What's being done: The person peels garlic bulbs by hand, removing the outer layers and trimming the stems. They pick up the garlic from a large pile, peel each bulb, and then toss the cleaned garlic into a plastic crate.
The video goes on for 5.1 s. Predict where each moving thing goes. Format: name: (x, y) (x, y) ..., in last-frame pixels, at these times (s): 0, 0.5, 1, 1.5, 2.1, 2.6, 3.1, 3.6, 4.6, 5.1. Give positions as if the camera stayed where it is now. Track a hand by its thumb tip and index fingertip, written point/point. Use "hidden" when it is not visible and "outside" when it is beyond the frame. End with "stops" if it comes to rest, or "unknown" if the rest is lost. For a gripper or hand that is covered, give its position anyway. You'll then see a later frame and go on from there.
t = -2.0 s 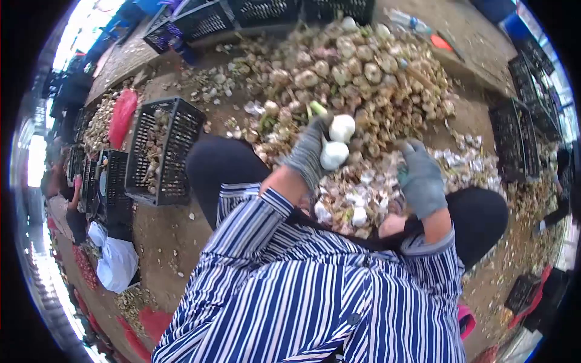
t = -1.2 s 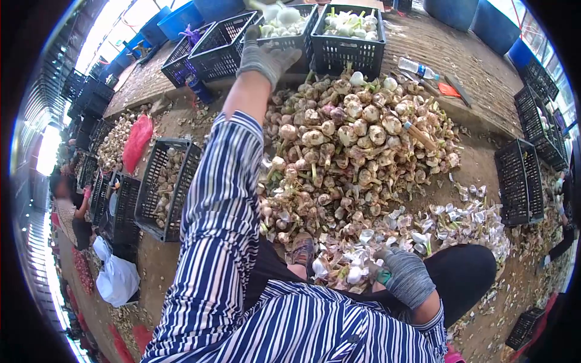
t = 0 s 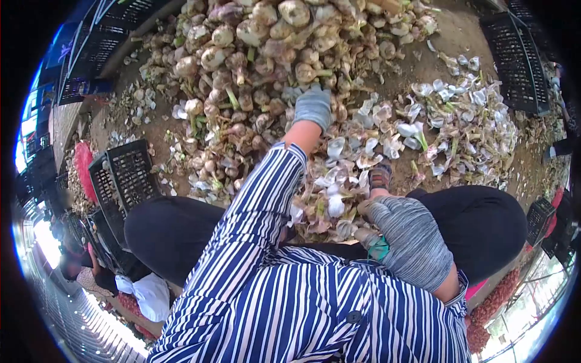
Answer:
garlic bulb with green stem: hidden (311, 123) (310, 207) (281, 226) (302, 215) (309, 209) (273, 244) (304, 227) (299, 233) (226, 148)
left hand: (334, 113)/(325, 92) (310, 99)/(328, 91) (319, 214)/(325, 201) (286, 221)/(310, 206) (313, 246)/(323, 212) (328, 253)/(318, 185) (241, 272)/(278, 193) (299, 250)/(321, 180) (285, 223)/(318, 192) (202, 141)/(234, 135)
right hand: (370, 234)/(373, 212) (432, 213)/(431, 193) (312, 249)/(323, 221) (314, 244)/(305, 222) (342, 205)/(337, 185) (360, 200)/(351, 177) (367, 204)/(368, 186) (332, 248)/(331, 239) (347, 246)/(344, 231) (278, 271)/(283, 245)

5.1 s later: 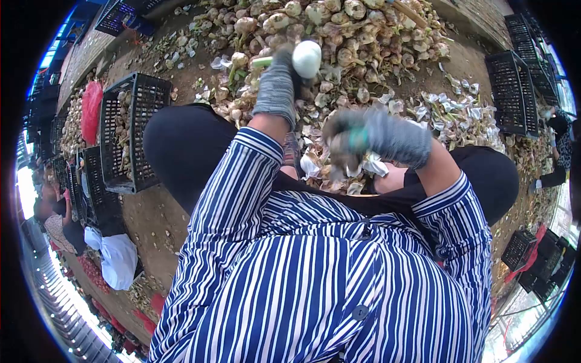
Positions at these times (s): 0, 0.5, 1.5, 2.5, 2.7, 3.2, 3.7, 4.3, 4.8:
garlic bulb with green stem: (306, 59) (294, 62) (254, 76) (268, 80) (252, 79) (272, 82) (312, 99) (340, 125) (355, 125)
garlic bulb with green stem: hidden hidden hidden hidden hidden hidden (323, 55) (369, 86) (370, 80)
left hand: (296, 43)/(312, 55) (275, 34)/(288, 29) (248, 53)/(249, 41) (253, 57)/(263, 48) (238, 54)/(248, 42) (267, 56)/(268, 49) (334, 69)/(324, 50) (360, 75)/(373, 84) (380, 87)/(390, 83)
right hand: (341, 147)/(337, 142) (364, 99)/(363, 94) (307, 91)/(305, 82) (309, 95)/(304, 86) (310, 99)/(303, 86) (294, 91)/(299, 82) (368, 64)/(359, 52) (381, 116)/(382, 98) (382, 125)/(377, 94)

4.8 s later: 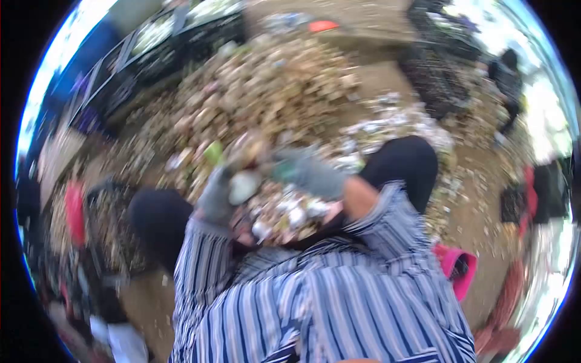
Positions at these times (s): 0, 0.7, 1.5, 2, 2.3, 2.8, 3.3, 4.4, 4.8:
garlic bulb with green stem: (242, 186) (250, 175) (258, 181) (234, 175) (246, 175) (257, 176) (261, 192) (240, 174) (224, 170)
garlic bulb with green stem: (251, 150) (271, 156) (270, 147) (236, 139) (256, 145) (267, 146) (273, 165) (249, 142) (228, 136)
left hand: (245, 155)/(261, 147) (267, 181)/(269, 144) (268, 153)/(267, 141) (215, 140)/(252, 131) (239, 142)/(256, 138) (249, 144)/(266, 146) (256, 147)/(281, 152) (232, 136)/(245, 136) (203, 135)/(235, 129)
right hand: (280, 176)/(269, 156) (283, 146)/(280, 145) (291, 151)/(288, 136) (311, 178)/(305, 164) (289, 161)/(280, 148) (289, 171)/(285, 162) (294, 145)/(292, 144) (289, 194)/(287, 183) (287, 175)/(291, 156)

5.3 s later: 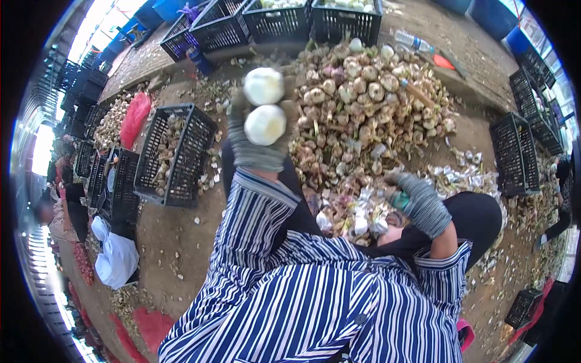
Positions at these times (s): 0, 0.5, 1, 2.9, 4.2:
garlic bulb with green stem: (265, 124) (245, 211) (245, 75) hidden hidden
garlic bulb with green stem: (263, 86) (241, 195) (241, 60) hidden hidden
left hand: (237, 93)/(265, 76) (230, 194)/(243, 188) (221, 64)/(237, 61) (331, 121)/(331, 117) (302, 170)/(310, 162)
right hand: (390, 194)/(393, 180) (386, 206)/(389, 192) (377, 205)/(379, 194) (536, 179)/(542, 173) (393, 176)/(388, 162)

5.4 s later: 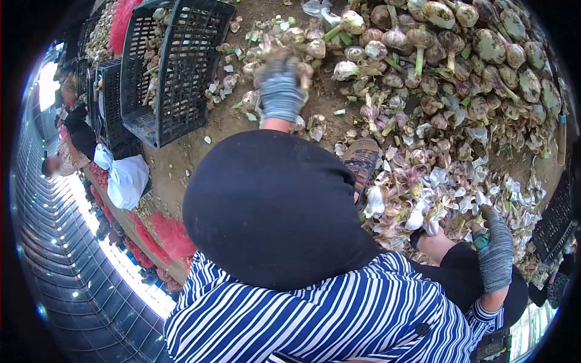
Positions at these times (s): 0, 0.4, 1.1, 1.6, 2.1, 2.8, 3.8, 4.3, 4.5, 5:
handful of small unpeeled garlic bulbs: (283, 64) (284, 86) (284, 63) (284, 63) (284, 63) hidden hidden hidden hidden hidden
large garlic bulb with long green stem: hidden hidden hidden (358, 53) (354, 72) hidden (504, 270) (473, 310) (491, 273) (478, 269)
left hand: (310, 76)/(301, 58) (300, 125)/(272, 109) (393, 58)/(392, 25) (341, 71)/(338, 51) (359, 87)/(356, 54) unknown
right hand: (483, 236)/(489, 209) (481, 234)/(488, 210) (482, 237)/(488, 213) (480, 238)/(488, 216) (478, 239)/(486, 217) (509, 322)/(522, 312) (477, 296)/(493, 270) (470, 320)/(476, 294) (485, 282)/(497, 260) (492, 277)/(500, 261)

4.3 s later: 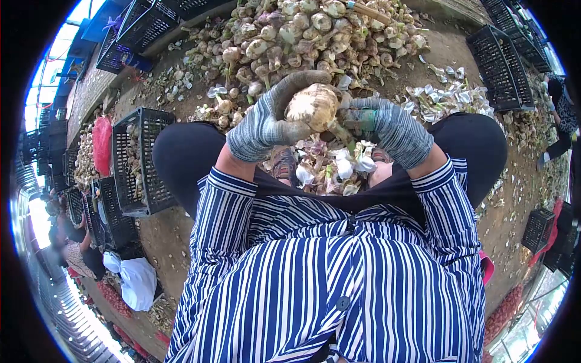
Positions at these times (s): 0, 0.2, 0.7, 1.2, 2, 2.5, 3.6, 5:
large garlic bulb with long green stem: (313, 107) (321, 92) (321, 105) (314, 107) (320, 107) (328, 116) (301, 85) (330, 95)
left hand: (311, 134)/(329, 78) (334, 116)/(326, 74) (330, 119)/(336, 84) (311, 81)/(331, 83) (313, 91)/(326, 80) (331, 135)/(340, 80) (265, 79)/(306, 73) (312, 89)/(338, 80)
right hand: (352, 123)/(336, 112) (357, 109)/(353, 95) (370, 106)/(366, 95) (360, 118)/(364, 110) (342, 127)/(336, 113) (349, 120)/(342, 110) (361, 152)/(370, 147) (359, 111)/(354, 110)

